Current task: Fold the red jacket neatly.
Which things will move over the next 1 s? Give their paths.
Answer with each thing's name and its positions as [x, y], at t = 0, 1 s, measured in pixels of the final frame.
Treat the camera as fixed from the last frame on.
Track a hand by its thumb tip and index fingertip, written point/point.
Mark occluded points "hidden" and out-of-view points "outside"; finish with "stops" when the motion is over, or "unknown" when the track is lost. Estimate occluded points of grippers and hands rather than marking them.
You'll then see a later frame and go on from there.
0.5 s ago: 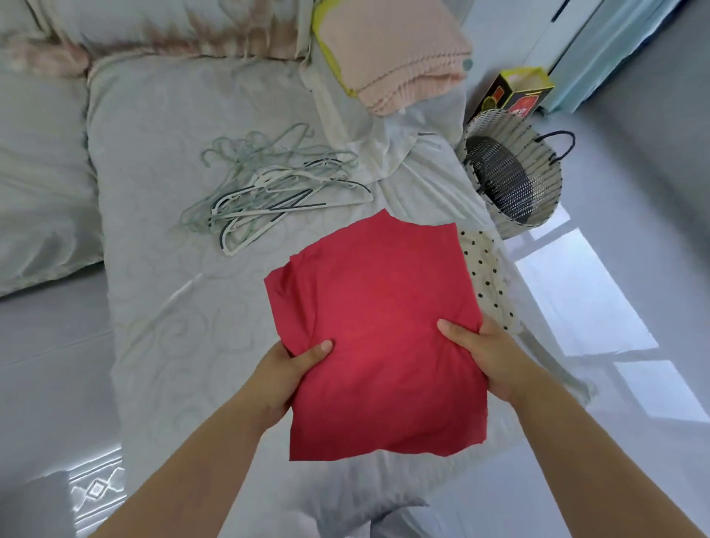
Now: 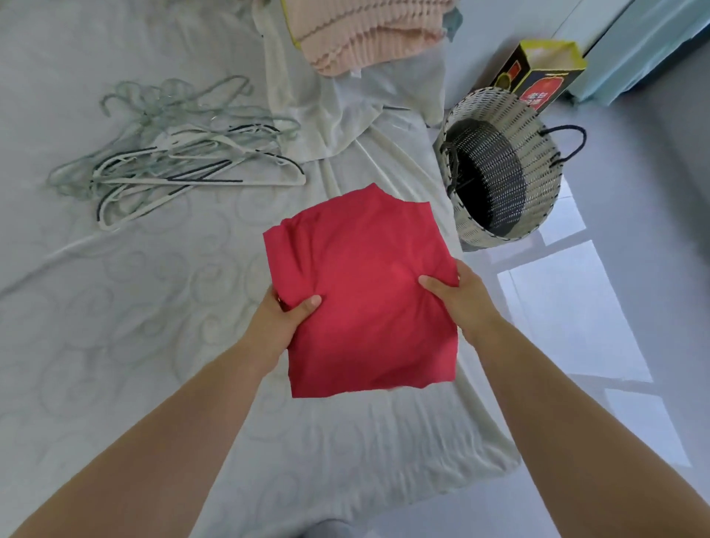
left hand: [327, 295]/[300, 277] [332, 279]/[274, 273]

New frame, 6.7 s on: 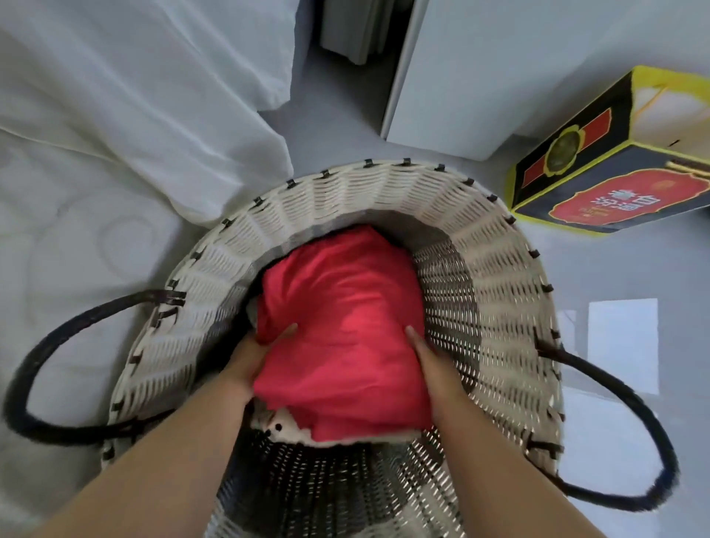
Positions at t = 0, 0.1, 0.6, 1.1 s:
cream polka-dot garment: [284, 427] [293, 406] hidden hidden
left hand: [297, 323]/[287, 326] [287, 317]/[276, 324] [333, 424]/[321, 353] [334, 394]/[322, 354]
right hand: [401, 319]/[400, 335] [392, 312]/[418, 313] [343, 427]/[357, 352] [331, 438]/[366, 363]

